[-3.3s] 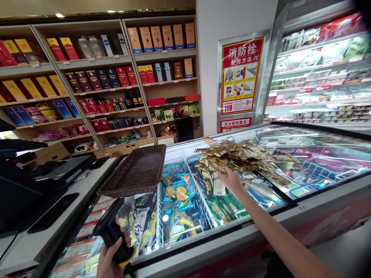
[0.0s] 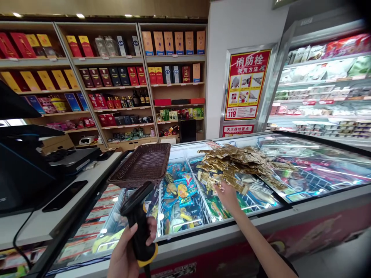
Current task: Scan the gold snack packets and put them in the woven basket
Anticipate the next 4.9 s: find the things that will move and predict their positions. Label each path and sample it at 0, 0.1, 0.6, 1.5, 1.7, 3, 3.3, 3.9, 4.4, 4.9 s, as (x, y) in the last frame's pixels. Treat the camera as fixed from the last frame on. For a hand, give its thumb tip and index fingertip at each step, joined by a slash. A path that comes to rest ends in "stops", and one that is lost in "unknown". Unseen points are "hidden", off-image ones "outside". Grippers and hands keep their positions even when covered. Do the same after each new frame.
black and yellow barcode scanner: (138, 220) (143, 223) (159, 207) (166, 210) (164, 210) (156, 216) (246, 211) (343, 224) (279, 207) (251, 209)
gold snack packet: (220, 187) (220, 185) (187, 170) (185, 171) (187, 173) (148, 160) stops
gold snack packet: hidden hidden hidden hidden hidden hidden hidden hidden (217, 175) (200, 182)
left hand: (140, 222)/(146, 216) (153, 221)/(155, 215) (174, 211)/(167, 211) (179, 213)/(174, 214) (178, 213)/(173, 214) (164, 221)/(165, 216) unknown
right hand: (214, 183)/(217, 189) (213, 182)/(215, 186) (193, 170)/(193, 170) (191, 172)/(190, 173) (192, 174)/(191, 174) (189, 210)/(178, 211) (232, 225)/(228, 218) (316, 224)/(318, 229) (265, 209)/(265, 218) (237, 206)/(236, 205)

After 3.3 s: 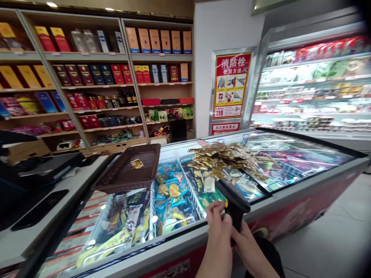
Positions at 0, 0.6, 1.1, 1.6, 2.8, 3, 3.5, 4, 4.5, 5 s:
black and yellow barcode scanner: (233, 205) (311, 208) (261, 199) (237, 203) (207, 193) (209, 183) (204, 155) (197, 154) (201, 152) (200, 154)
gold snack packet: hidden hidden (205, 174) (189, 182) (162, 173) (149, 168) (139, 170) (131, 177) stops
gold snack packet: hidden hidden hidden hidden hidden hidden hidden hidden (192, 165) (185, 171)
right hand: (221, 219)/(218, 213) (291, 209)/(294, 214) (249, 201)/(250, 210) (225, 201)/(224, 200) (196, 197)/(202, 205) (199, 187)/(202, 191) (196, 156)/(196, 157) (193, 154)/(191, 158) (198, 151)/(195, 154) (197, 152)/(195, 156)

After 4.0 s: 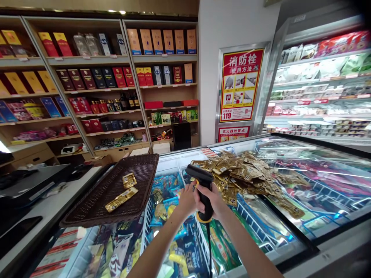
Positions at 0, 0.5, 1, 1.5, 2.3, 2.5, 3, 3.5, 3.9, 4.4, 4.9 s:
black and yellow barcode scanner: (203, 184) (208, 180) (207, 181) (206, 183) (196, 190) (195, 190) (196, 189) (176, 166) (170, 174) (166, 175) (161, 167)
gold snack packet: hidden (196, 187) (188, 196) (183, 196) (163, 188) (163, 186) (164, 185) (149, 179) (137, 181) (130, 178) (131, 178)
left hand: (198, 197)/(199, 190) (198, 201)/(199, 192) (180, 204)/(185, 199) (172, 203)/(173, 198) (155, 191)/(154, 192) (154, 191)/(153, 190) (154, 190)/(153, 189) (143, 189)/(143, 188) (132, 189)/(132, 187) (122, 188)/(121, 185) (121, 189)/(120, 188)
right hand: (196, 185)/(194, 187) (204, 179)/(200, 181) (202, 180)/(200, 183) (199, 182)/(198, 186) (188, 194)/(190, 198) (187, 194)/(189, 199) (187, 192)/(192, 200) (166, 169)/(172, 179) (160, 179)/(169, 189) (156, 182)/(165, 192) (150, 173)/(158, 177)

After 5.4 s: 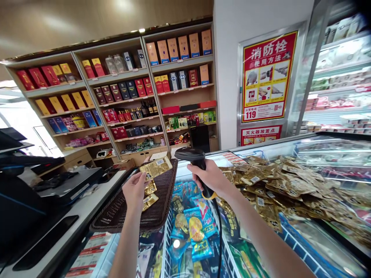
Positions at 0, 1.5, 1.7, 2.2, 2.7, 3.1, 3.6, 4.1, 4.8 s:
black and yellow barcode scanner: (197, 163) (217, 148) (219, 148) (213, 152) (211, 153) (207, 156) (203, 159) (201, 161) (200, 162)
gold snack packet: (156, 168) (160, 191) stops
gold snack packet: hidden hidden (217, 191) (172, 161) (165, 164) (167, 168) (160, 161) (165, 162) (162, 163)
left hand: (147, 171)/(144, 172) (226, 201)/(231, 195) (210, 188)/(215, 189) (171, 162)/(164, 166) (161, 161)/(162, 159) (167, 164)/(163, 166) (158, 162)/(154, 160) (163, 160)/(158, 161) (163, 161)/(158, 161)
right hand: (186, 166)/(193, 174) (204, 148)/(211, 159) (205, 149)/(214, 161) (199, 154)/(208, 166) (197, 155)/(207, 168) (194, 157)/(203, 168) (190, 163)/(200, 173) (189, 164)/(197, 174) (188, 164)/(197, 176)

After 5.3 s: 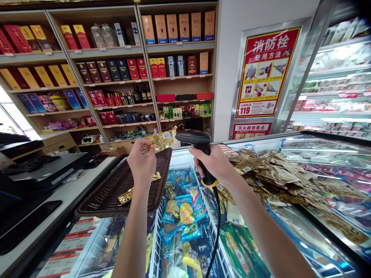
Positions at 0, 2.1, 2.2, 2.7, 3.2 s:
black and yellow barcode scanner: (199, 148) (214, 137) (214, 136) (212, 138) (204, 144)
gold snack packet: (161, 141) (141, 179) stops
gold snack packet: hidden hidden (200, 169) (178, 148) (161, 141)
right hand: (187, 149)/(195, 161) (200, 137)/(208, 151) (200, 138)/(208, 152) (198, 139)/(205, 154) (191, 146)/(199, 157)

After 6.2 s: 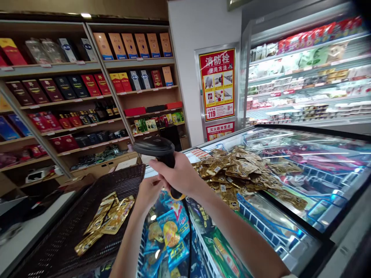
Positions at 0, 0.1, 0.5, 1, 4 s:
black and yellow barcode scanner: (162, 155) (164, 155) (162, 160) (153, 170) (151, 172)
gold snack packet: hidden (154, 174) (118, 169) (106, 169) (129, 212)
left hand: (168, 181)/(164, 187) (156, 173)/(155, 179) (115, 172)/(115, 174) (104, 175)/(102, 176) unknown
right hand: (148, 163)/(158, 169) (149, 162)/(160, 171) (148, 168)/(158, 175) (141, 181)/(153, 186) (137, 180)/(150, 192)

